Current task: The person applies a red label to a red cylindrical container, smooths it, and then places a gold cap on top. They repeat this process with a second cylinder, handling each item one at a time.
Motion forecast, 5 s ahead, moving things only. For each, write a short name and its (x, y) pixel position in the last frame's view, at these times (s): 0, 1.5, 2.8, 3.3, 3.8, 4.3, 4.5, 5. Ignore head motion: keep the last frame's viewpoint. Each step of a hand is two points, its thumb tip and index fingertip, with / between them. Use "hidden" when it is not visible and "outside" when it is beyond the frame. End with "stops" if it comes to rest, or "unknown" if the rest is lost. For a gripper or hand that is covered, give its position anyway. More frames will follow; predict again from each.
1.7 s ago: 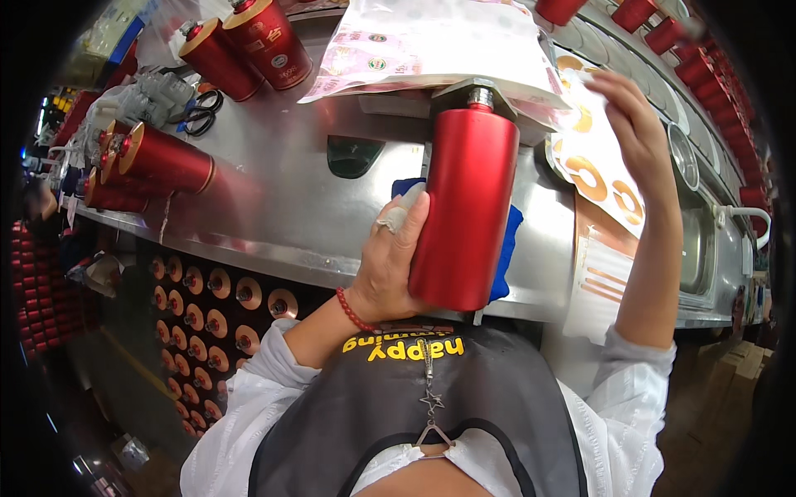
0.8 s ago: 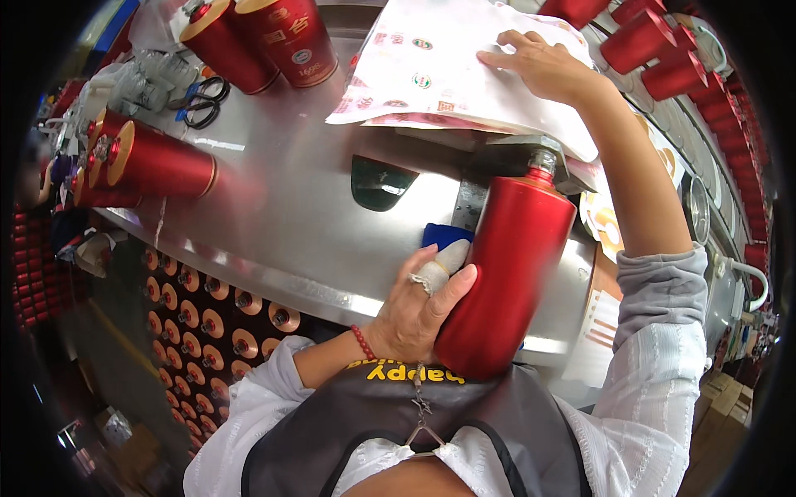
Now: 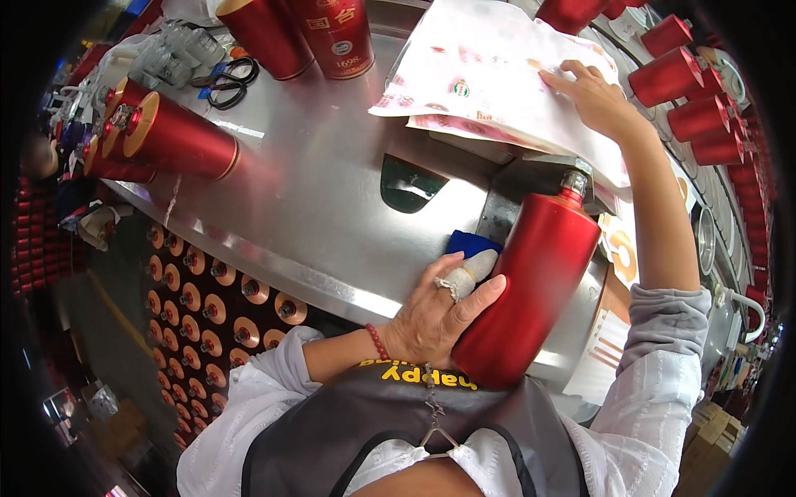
red cylindrical bottle: (529, 286) (515, 286) (515, 286) (515, 286) (515, 286) (522, 265) (520, 264) (516, 257)
clear label with gold lettering: hidden (604, 104) (664, 113) (635, 284) (627, 358) (626, 405) (607, 432) (568, 345)
dark green scraper: hidden hidden hidden hidden hidden (683, 426) (685, 438) (669, 328)
left hand: (491, 356)/(503, 279) (452, 65)/(472, 60) (673, 140)/(675, 65) (683, 253)/(679, 242) (659, 337)/(689, 323) (485, 351)/(494, 274) (480, 342)/(485, 264) (481, 341)/(486, 254)
right hand: (577, 92)/(546, 74) (621, 113)/(605, 97) (673, 127)/(682, 118) (665, 273)/(673, 275) (646, 362)/(679, 327) (654, 416)/(666, 413) (641, 445)/(659, 432) (644, 313)/(641, 291)

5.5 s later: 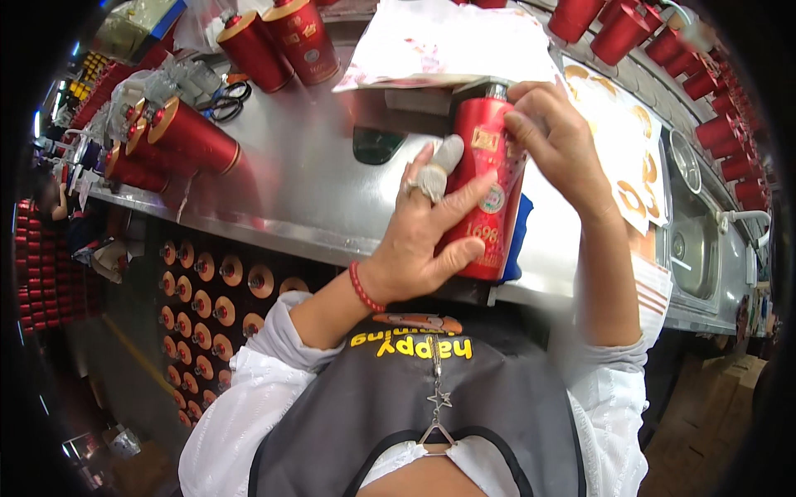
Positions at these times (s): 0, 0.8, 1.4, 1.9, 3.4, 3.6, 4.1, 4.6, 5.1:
left hand: (483, 245)/(490, 179) (493, 208)/(487, 135) (488, 137)/(465, 105) (496, 145)/(464, 106) (472, 148)/(459, 113) (471, 142)/(458, 110) (487, 139)/(468, 109) (464, 157)/(451, 112) (474, 164)/(452, 115)
right hand: (507, 116)/(519, 116) (504, 182)/(512, 133) (522, 163)/(531, 128) (501, 184)/(521, 125) (509, 171)/(535, 128) (512, 166)/(533, 129) (508, 150)/(526, 123) (518, 179)/(541, 132) (499, 207)/(532, 145)

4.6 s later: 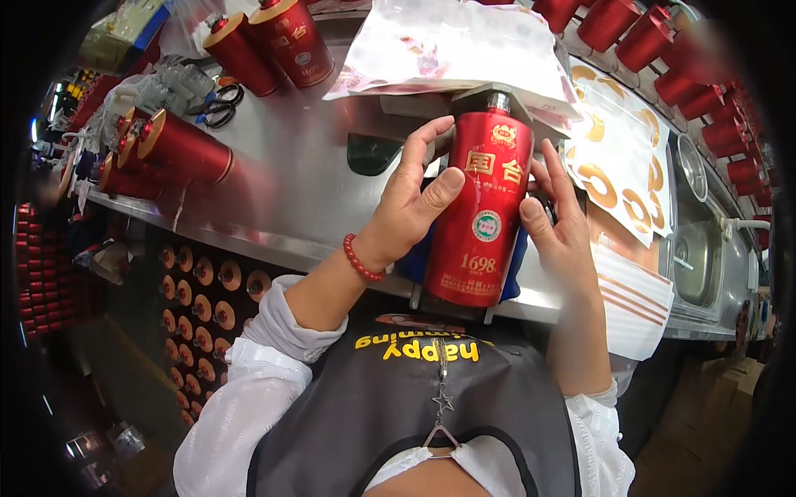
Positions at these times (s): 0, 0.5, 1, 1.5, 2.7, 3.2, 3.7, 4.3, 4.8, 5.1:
left hand: (463, 179)/(450, 124) (473, 184)/(452, 126) (472, 271)/(482, 181) (467, 288)/(453, 159) (480, 147)/(470, 119) (458, 259)/(448, 154) (468, 281)/(449, 157) (465, 332)/(496, 250) (494, 172)/(507, 121) (494, 157)/(478, 110)
right hand: (520, 201)/(545, 145) (499, 230)/(536, 159) (488, 275)/(527, 174) (486, 277)/(534, 175) (509, 172)/(532, 137) (510, 262)/(534, 178) (486, 286)/(531, 176) (486, 289)/(532, 181) (482, 291)/(531, 182) (515, 206)/(537, 155)

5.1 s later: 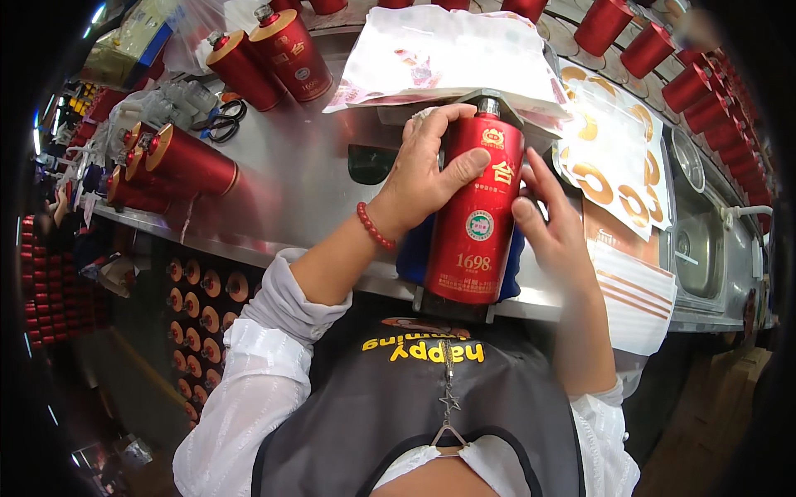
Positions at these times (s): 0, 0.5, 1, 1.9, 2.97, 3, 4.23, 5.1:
dark green scraper: (371, 163) (371, 163) (371, 163) (384, 168) (446, 231) (438, 231) (430, 174) (371, 186)
dark green scraper: (524, 250) (527, 257) (531, 265) (483, 174) (508, 241) (513, 244) (543, 182) hidden
left hand: (485, 157)/(470, 113) (470, 215)/(449, 129) (465, 278)/(444, 174) (387, 183)/(386, 148) (439, 210)/(439, 181) (443, 222)/(444, 193) (441, 164)/(442, 140) (368, 174)/(366, 155)
right hand: (509, 203)/(530, 154) (492, 251)/(526, 166) (495, 304)/(493, 259) (484, 162)/(484, 145) (524, 226)/(532, 198) (510, 235)/(520, 205) (537, 170)/(540, 147) (622, 247)/(615, 226)

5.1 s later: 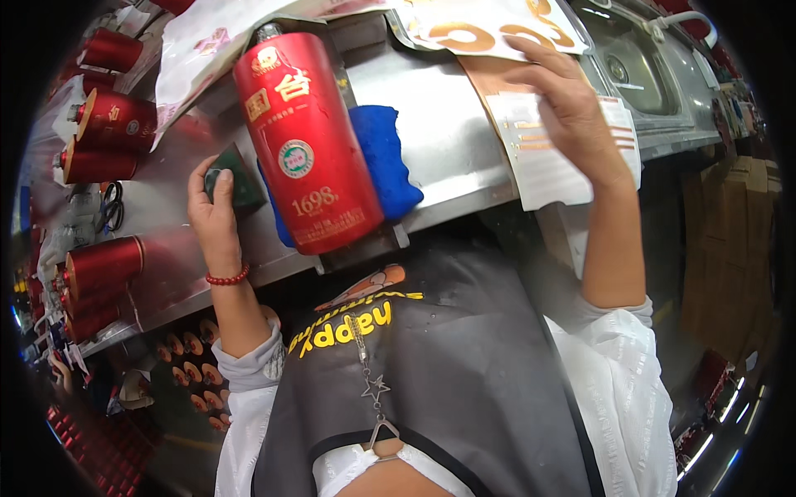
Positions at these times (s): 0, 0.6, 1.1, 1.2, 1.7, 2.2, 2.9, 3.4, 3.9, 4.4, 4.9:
dark green scraper: hidden hidden (485, 185) (429, 192) hidden hidden hidden hidden hidden hidden hidden
thin gold strip: (560, 145) (578, 152) (395, 250) (346, 280) (325, 243) (335, 237) (336, 236) (328, 238) (323, 243) (367, 223) (371, 225)
left hand: (223, 173)/(216, 157) (273, 245)/(250, 182) (349, 284)/(305, 199) (363, 279)/(338, 230) (304, 228)/(306, 241) (320, 234)/(310, 241) (319, 229)/(311, 237) (306, 246)/(290, 228) (324, 258)/(306, 240) (364, 249)/(374, 231) (347, 260)/(355, 267)
right hand: (527, 86)/(502, 66) (566, 162)/(566, 155) (456, 236)/(452, 229) (410, 256)/(401, 248) (372, 219)/(390, 209) (376, 215)/(395, 208) (374, 214)/(396, 205) (378, 213)/(407, 201) (375, 214)/(403, 202) (379, 214)/(395, 207) (414, 210)/(434, 202)

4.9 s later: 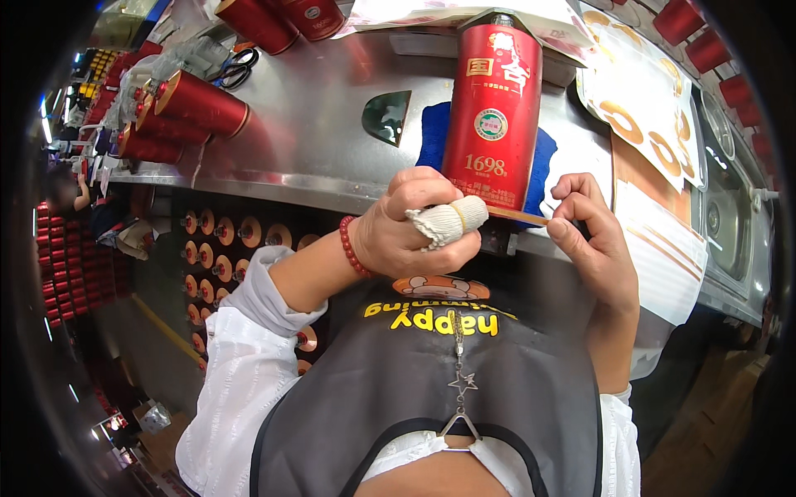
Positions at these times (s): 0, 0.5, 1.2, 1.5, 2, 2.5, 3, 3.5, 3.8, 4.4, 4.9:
clear label with gold lettering: (493, 111) (493, 112) (474, 108) (463, 106) (461, 106) hidden hidden hidden hidden hidden hidden
dark green scraper: hidden hidden hidden hidden hidden hidden hidden hidden hidden (568, 227) (547, 238)
thin gold strip: (515, 216) (528, 219) (530, 217) (521, 215) (529, 214) (515, 213) (506, 210) (506, 209) (499, 208) (483, 205) (497, 210)
left hand: (462, 235)/(475, 243) (470, 225)/(492, 231) (468, 223)/(485, 234) (467, 222)/(484, 226) (470, 222)/(487, 233) (459, 221)/(479, 236) (453, 224)/(471, 234) (455, 221)/(478, 229) (493, 224)/(527, 224) (457, 200)/(432, 122) (494, 205)/(445, 103)
right hand: (543, 228)/(556, 232) (545, 227)/(558, 235) (547, 223)/(556, 233) (545, 225)/(554, 233) (546, 222)/(554, 233) (541, 220)/(549, 229) (533, 220)/(541, 229) (528, 215)/(539, 226) (529, 216)/(539, 224) (527, 222)/(539, 201) (515, 244)/(508, 215)

